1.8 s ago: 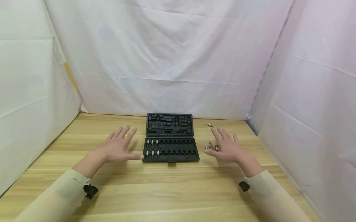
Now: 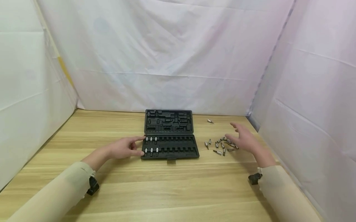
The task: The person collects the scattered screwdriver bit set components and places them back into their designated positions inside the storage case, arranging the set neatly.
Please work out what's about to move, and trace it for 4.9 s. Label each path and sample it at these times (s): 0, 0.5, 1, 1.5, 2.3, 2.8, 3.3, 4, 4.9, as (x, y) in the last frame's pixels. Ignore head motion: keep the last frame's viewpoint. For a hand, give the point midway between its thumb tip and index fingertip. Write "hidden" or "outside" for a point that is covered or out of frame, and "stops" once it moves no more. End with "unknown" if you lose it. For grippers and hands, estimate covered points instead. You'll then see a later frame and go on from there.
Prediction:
silver screwdriver bit socket: (210, 121) (210, 121) (210, 121) (210, 121) (209, 124) (210, 123) (209, 121) (201, 120) (187, 124)
right hand: (230, 129) (228, 125) (220, 121) (214, 120) (211, 125) (212, 125) (208, 120) (202, 120) (188, 124)

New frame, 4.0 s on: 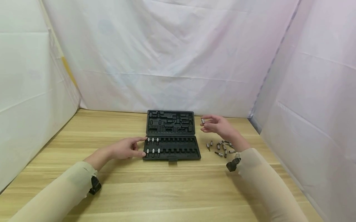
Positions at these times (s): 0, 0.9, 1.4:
silver screwdriver bit socket: (203, 121) (189, 125) (177, 130)
right hand: (204, 122) (190, 126) (177, 130)

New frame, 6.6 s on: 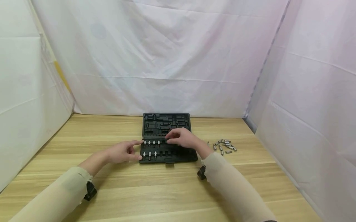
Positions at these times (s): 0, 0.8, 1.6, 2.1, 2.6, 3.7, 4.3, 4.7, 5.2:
long silver screwdriver bit socket: hidden (215, 155) (215, 155) (215, 155) (211, 147) (184, 137) (174, 134) (173, 132) (168, 134)
right hand: (166, 141) (206, 145) (218, 156) (217, 157) (213, 149) (183, 137) (174, 133) (171, 133) (168, 134)

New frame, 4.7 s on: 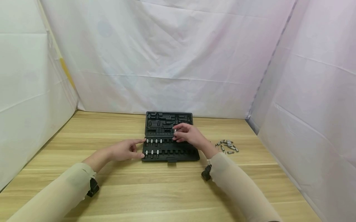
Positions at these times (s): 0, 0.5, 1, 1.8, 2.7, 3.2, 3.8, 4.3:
long silver screwdriver bit socket: (175, 131) (171, 133) (168, 136) (166, 140) stops
right hand: (174, 132) (170, 133) (168, 137) (166, 141) (165, 141) (165, 141) (165, 141) (165, 136)

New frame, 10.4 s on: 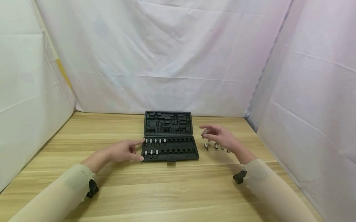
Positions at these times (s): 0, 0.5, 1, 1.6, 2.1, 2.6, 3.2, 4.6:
silver screwdriver bit socket: (204, 133) (191, 130) (179, 132) (170, 139) stops
right hand: (203, 132) (190, 131) (178, 133) (170, 139) stops

